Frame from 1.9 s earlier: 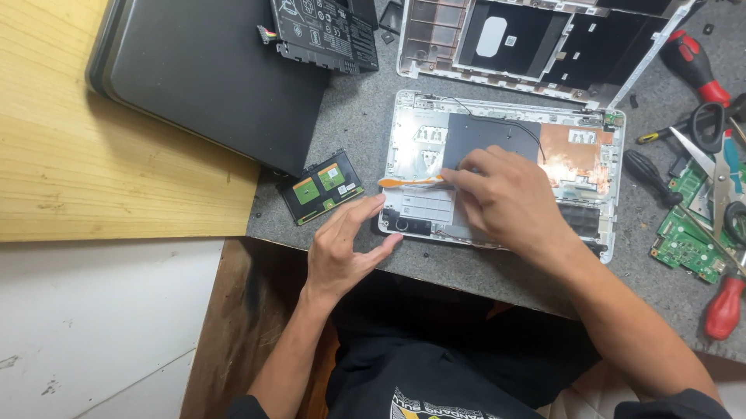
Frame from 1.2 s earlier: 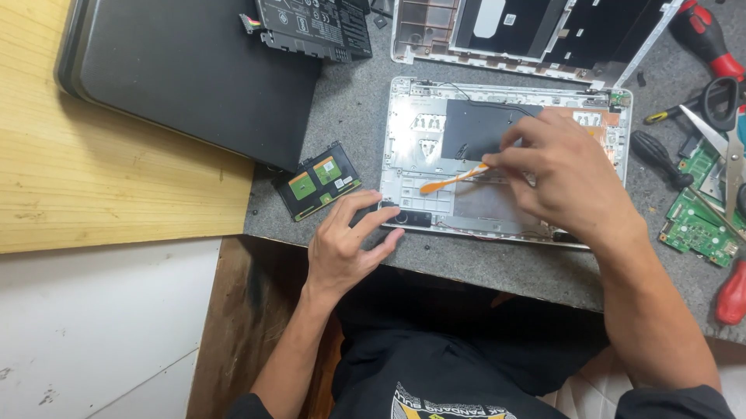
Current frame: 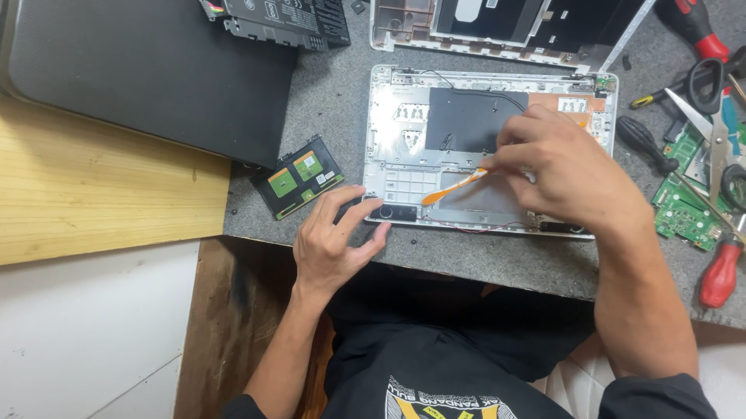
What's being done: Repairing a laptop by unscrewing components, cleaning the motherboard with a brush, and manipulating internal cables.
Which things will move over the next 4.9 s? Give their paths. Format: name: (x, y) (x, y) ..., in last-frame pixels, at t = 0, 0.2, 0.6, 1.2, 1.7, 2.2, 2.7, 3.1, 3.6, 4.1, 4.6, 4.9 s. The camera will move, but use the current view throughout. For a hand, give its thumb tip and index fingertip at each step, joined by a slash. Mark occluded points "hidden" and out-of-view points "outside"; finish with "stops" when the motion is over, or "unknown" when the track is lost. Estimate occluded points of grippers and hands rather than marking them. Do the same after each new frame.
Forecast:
orange and white toothbrush: (476, 176) (479, 181) (486, 166) (486, 153) outside (737, 153) (666, 127) stops
black-handled scissors: (718, 132) (718, 132) (718, 132) (718, 132) (718, 132) (718, 132) (717, 118) outside (523, 161) (519, 161) (521, 162) (522, 154)
left hand: (383, 216)/(376, 203) (383, 215)/(377, 202) (384, 217)/(376, 203) (384, 217)/(378, 202) (370, 209)/(378, 203) (381, 217)/(389, 211) (381, 215)/(388, 205) (394, 221)/(394, 203) (412, 225)/(390, 172) stops
right hand: (499, 175)/(484, 166) (503, 173)/(487, 168) (508, 157)/(492, 155) (512, 149)/(498, 144) outside (735, 189)/(744, 167) (728, 124)/(719, 110) (738, 119)/outside (502, 165)/(509, 166) (492, 165)/(492, 167) (498, 161)/(491, 165) (497, 155)/(490, 161)

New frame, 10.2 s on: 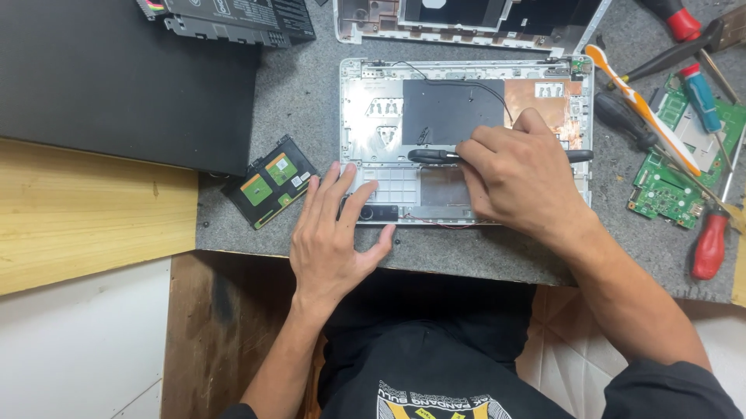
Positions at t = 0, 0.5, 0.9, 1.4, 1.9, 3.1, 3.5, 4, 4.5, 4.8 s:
left hand: (393, 225)/(374, 181) (402, 199)/(392, 163) (409, 165)/(410, 138) (382, 141)/(401, 129) (351, 139)/(371, 126) (347, 137)/(367, 117) (316, 132)/(332, 115) (322, 125)/(338, 108) (336, 127)/(351, 112) (346, 129)/(361, 115)

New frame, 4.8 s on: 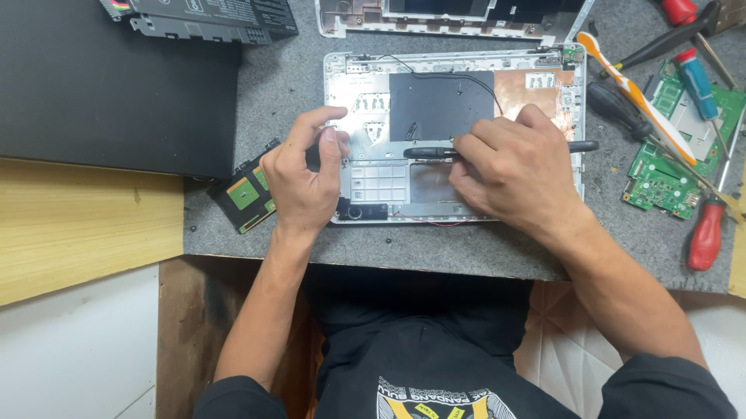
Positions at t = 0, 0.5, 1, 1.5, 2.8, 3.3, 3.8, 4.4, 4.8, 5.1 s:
black-handled scissors: (499, 150) (497, 151) (492, 154) (637, 119) (636, 195) (629, 188) (605, 177) (612, 181) stops
left hand: (331, 129)/(346, 114) (333, 128)/(349, 117) (335, 127)/(351, 118) (349, 133)/(361, 124) (542, 335)/(558, 334) (575, 395)/(584, 399) outside (405, 229)/(414, 227) (415, 189)/(419, 171) (416, 190)/(419, 171)
right hand: (456, 156)/(466, 153) (455, 154)/(466, 153) (448, 156)/(457, 152) (582, 124)/(636, 127) (613, 188)/(636, 196) (607, 181)/(629, 186) (585, 169)/(602, 178) stops

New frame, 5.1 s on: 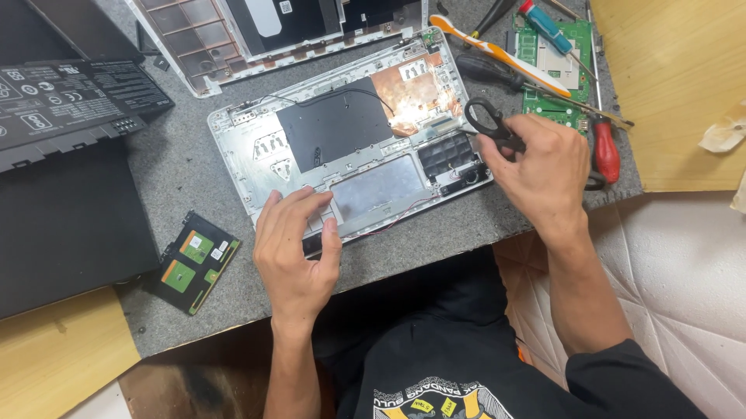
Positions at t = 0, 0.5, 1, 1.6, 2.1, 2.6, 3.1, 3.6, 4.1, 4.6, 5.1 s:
black-handled scissors: (506, 134) (507, 133) (506, 132) (505, 115) (490, 104) (503, 114) (523, 113) (482, 94) stops
silver laptop palmrest chassis: (350, 145) (350, 145) (350, 145) (350, 145) (350, 145) (355, 150) (351, 155) (345, 166) stops
left hand: (332, 216)/(329, 196) (334, 217)/(331, 198) (334, 217)/(331, 198) (334, 218)/(335, 202) (389, 241)/(350, 201) (381, 235)/(352, 205) (365, 244)/(343, 209) (353, 256)/(329, 219) stops
right hand: (486, 135)/(500, 135) (488, 131)/(501, 135) (485, 131)/(503, 135) (489, 118)/(501, 124) (475, 112)/(504, 115) (484, 119)/(515, 119) (501, 124)/(502, 115) (446, 103)/(472, 100) (453, 106)/(478, 96) stops

